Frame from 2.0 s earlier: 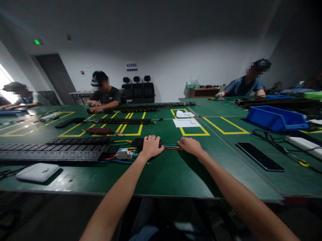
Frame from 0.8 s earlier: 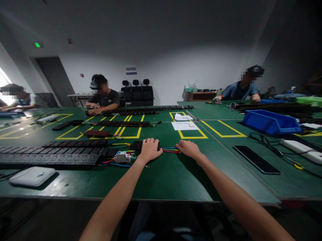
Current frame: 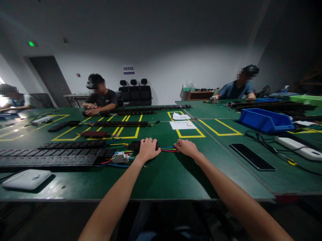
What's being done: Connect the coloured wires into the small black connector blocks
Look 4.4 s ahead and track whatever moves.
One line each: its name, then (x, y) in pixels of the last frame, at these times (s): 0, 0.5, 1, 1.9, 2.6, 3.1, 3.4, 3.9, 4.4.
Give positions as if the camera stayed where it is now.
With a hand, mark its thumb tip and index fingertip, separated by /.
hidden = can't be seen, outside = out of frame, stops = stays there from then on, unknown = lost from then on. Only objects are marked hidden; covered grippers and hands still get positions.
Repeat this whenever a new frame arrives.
right hand: (175, 144)/(179, 147) (175, 144)/(179, 147) (175, 144)/(179, 147) (175, 144)/(178, 147) (173, 149)/(176, 147) (171, 145)/(174, 146) (171, 145)/(174, 147) (172, 145)/(172, 145) (172, 146)/(172, 144)

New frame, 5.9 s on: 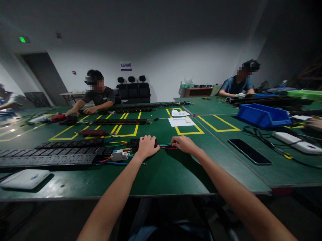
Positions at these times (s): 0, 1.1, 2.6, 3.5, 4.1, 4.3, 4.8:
right hand: (173, 144)/(172, 145) (171, 144)/(174, 145) (170, 146)/(174, 145) (173, 145)/(179, 146) stops

